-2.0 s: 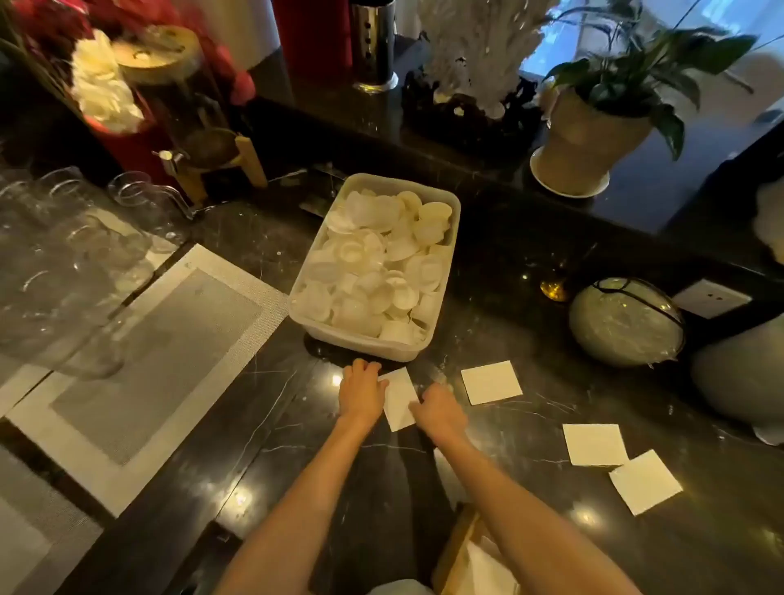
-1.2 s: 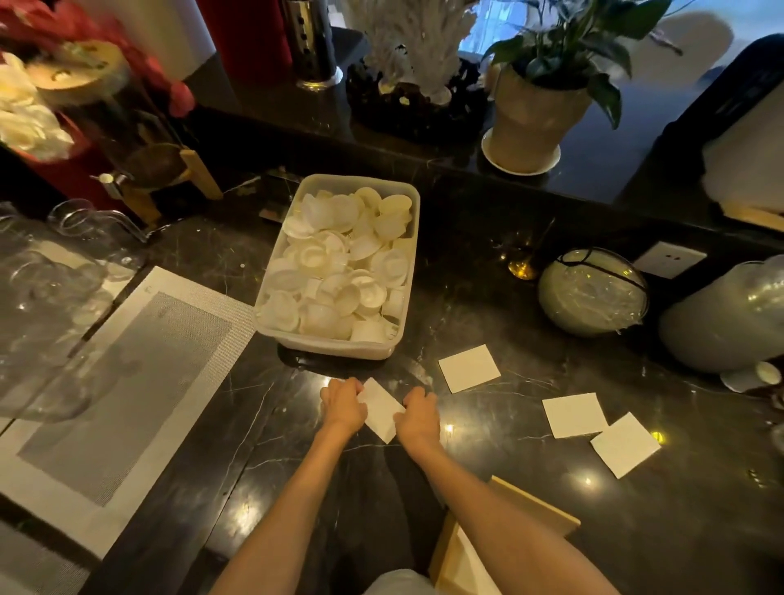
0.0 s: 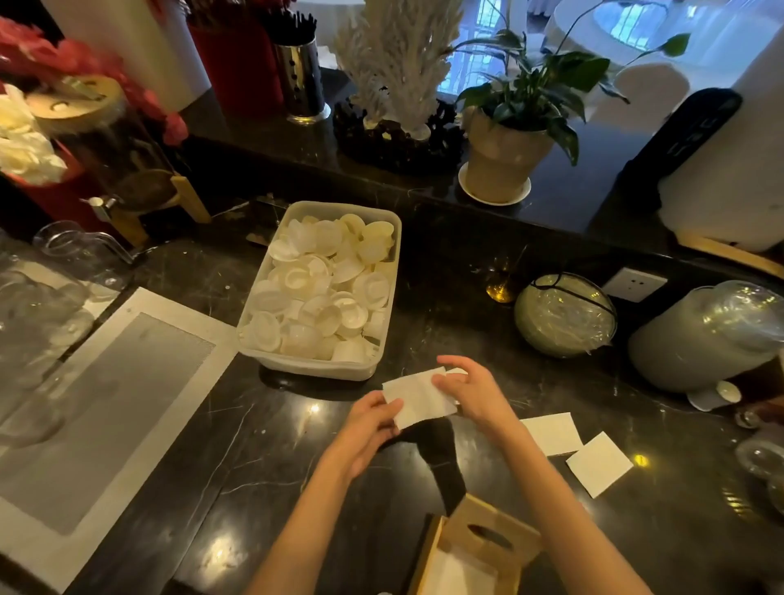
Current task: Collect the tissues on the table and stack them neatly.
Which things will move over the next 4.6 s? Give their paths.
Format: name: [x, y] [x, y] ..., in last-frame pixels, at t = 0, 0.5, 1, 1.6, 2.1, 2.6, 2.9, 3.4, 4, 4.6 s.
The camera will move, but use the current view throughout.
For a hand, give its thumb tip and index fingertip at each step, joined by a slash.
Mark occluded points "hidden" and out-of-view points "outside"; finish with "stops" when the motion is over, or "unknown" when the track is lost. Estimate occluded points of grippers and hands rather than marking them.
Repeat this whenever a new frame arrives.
white folded tissue: [420, 397] [445, 387] [448, 392] [554, 426] [545, 424] [557, 425] [595, 435] [595, 453] [618, 530] [618, 594]
left hand: [402, 404]/[402, 396] [431, 387]/[420, 381] [435, 404]/[417, 381] [534, 426]/[524, 414] [539, 439]/[509, 415] [556, 439]/[543, 424] [583, 443]/[564, 427] [592, 468]/[569, 454] [609, 534]/[597, 501] [590, 582]/[597, 566]
right hand: [435, 374]/[436, 357] [462, 383]/[464, 377] [468, 394]/[463, 387] [573, 430]/[568, 419] [577, 436]/[576, 421] [580, 433]/[575, 414] [631, 440]/[623, 420] [620, 462]/[614, 435] [626, 542]/[639, 521] outside/[630, 594]

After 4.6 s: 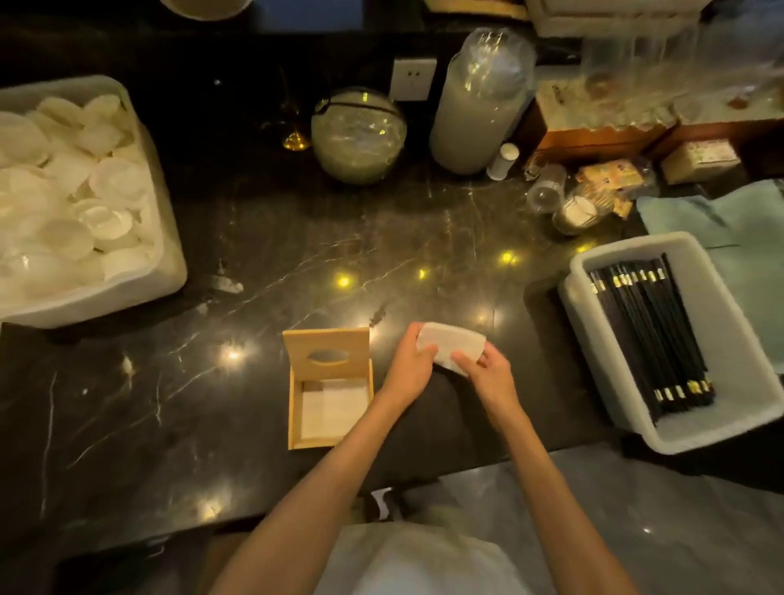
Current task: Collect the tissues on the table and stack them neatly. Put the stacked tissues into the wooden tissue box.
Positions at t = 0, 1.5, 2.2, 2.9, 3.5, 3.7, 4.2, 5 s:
white folded tissue: [451, 345] [469, 355] [449, 444] [395, 441] [342, 450] [340, 442] [250, 465] [260, 454]
wooden tissue box: [331, 397] [331, 397] [331, 397] [331, 397] [307, 395] [305, 396] [314, 395] [315, 389]
left hand: [429, 348]/[432, 334] [430, 351]/[438, 337] [406, 385]/[402, 364] [246, 433]/[239, 416] [275, 426]/[276, 405] [269, 425]/[271, 408] [268, 407]/[275, 381] [266, 406]/[274, 381]
right hand: [455, 356]/[459, 340] [459, 352]/[453, 332] [428, 389]/[417, 366] [399, 400]/[394, 373] [359, 406]/[351, 379] [359, 403]/[353, 378] [308, 392]/[292, 376] [307, 408]/[306, 397]

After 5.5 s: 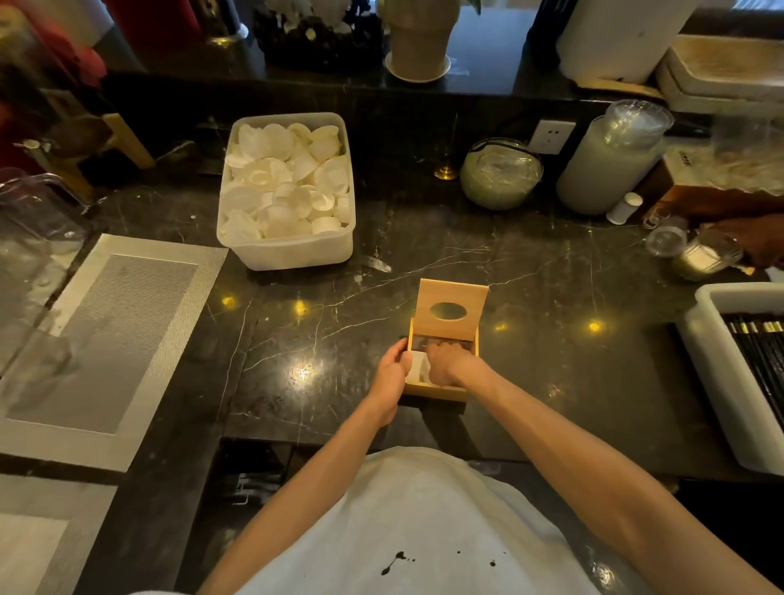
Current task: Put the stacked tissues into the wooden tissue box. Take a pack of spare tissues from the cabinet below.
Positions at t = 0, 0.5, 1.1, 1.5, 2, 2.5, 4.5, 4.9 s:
white folded tissue: [419, 368] [417, 367] [428, 365] [435, 363] [444, 354] stops
wooden tissue box: [443, 355] [443, 354] [444, 353] [444, 349] [443, 352] [444, 335] stops
left hand: [408, 355]/[411, 340] [408, 355]/[410, 341] [408, 355]/[406, 342] [420, 368]/[415, 370] [422, 352]/[424, 333] [406, 347]/[406, 337] [273, 431]/[280, 426] unknown
right hand: [435, 369]/[432, 354] [422, 361]/[428, 352] [414, 362]/[418, 352] [431, 373]/[440, 378] [471, 349]/[473, 345] [487, 337]/[461, 337] [301, 425]/[306, 417] unknown

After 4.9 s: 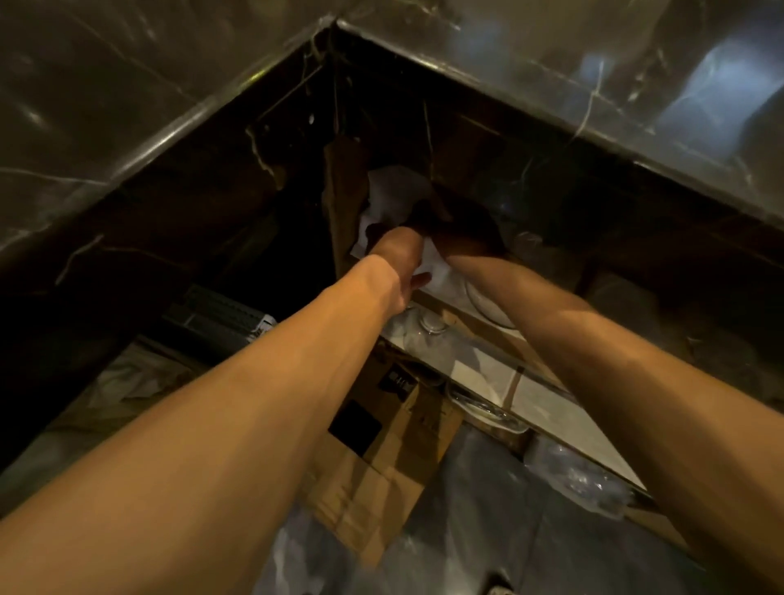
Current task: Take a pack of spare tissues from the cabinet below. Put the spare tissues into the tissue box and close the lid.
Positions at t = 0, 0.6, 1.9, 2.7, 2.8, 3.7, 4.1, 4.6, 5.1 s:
thick stack of spare white tissues: hidden [374, 477] hidden outside outside hidden outside outside hidden

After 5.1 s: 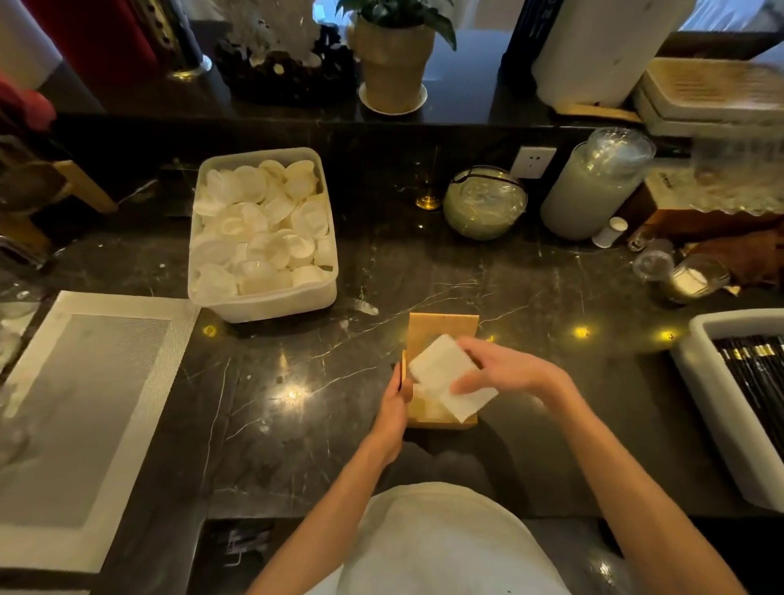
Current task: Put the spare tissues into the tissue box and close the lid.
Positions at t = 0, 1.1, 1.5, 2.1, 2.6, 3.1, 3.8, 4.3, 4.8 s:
thick stack of spare white tissues: [452, 377] [434, 395] [433, 395] [431, 398] [431, 398] [429, 396] [439, 396] [442, 395] [450, 398]
left hand: [411, 373]/[408, 359] [401, 385]/[401, 365] [401, 386]/[400, 366] [401, 386]/[400, 368] [402, 384]/[401, 366] [403, 387]/[401, 368] [423, 386]/[425, 373] [418, 409]/[413, 386] [420, 412]/[412, 385]
right hand: [451, 392]/[440, 358] [439, 405]/[427, 379] [440, 401]/[426, 379] [414, 402]/[418, 375] [418, 409]/[417, 383] [422, 398]/[419, 377] [460, 386]/[458, 364] [460, 414]/[457, 389] [456, 408]/[455, 383]

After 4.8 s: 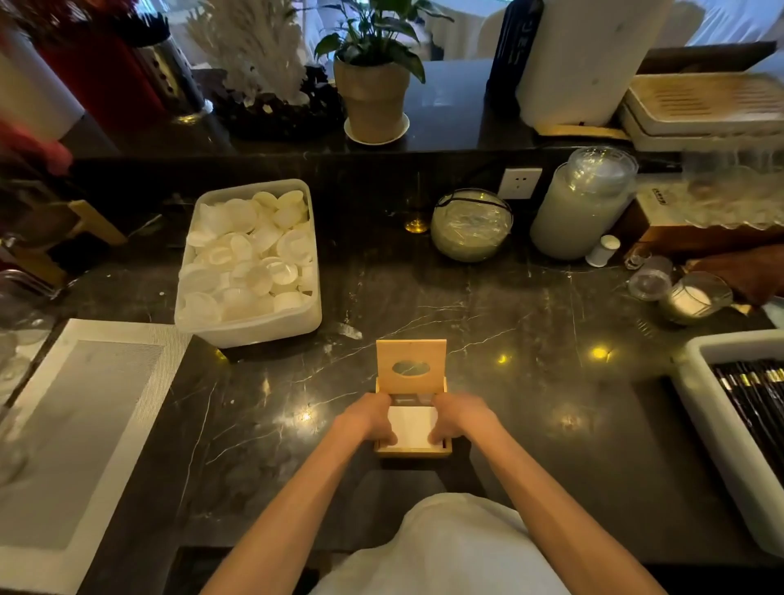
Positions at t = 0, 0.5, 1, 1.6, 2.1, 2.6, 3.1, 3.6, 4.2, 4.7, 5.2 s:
thick stack of spare white tissues: [413, 427] [410, 423] [410, 423] [410, 423] [410, 423] [403, 419] [409, 420] [413, 420] [417, 415] stops
left hand: [394, 440]/[389, 412] [387, 401]/[397, 395] [371, 363]/[401, 381] [389, 421]/[370, 388] [386, 423]/[364, 389] [386, 422]/[368, 390] [386, 421]/[386, 384] [402, 411]/[402, 406] [408, 404]/[408, 406] stops
right hand: [431, 436]/[433, 409] [437, 401]/[432, 379] [456, 361]/[427, 379] [408, 417]/[402, 409] [411, 422]/[404, 410] [413, 437]/[410, 420] [421, 424]/[419, 421] [422, 418]/[420, 412] [424, 406]/[424, 407] [417, 402]/[418, 413] [415, 400]/[419, 423]

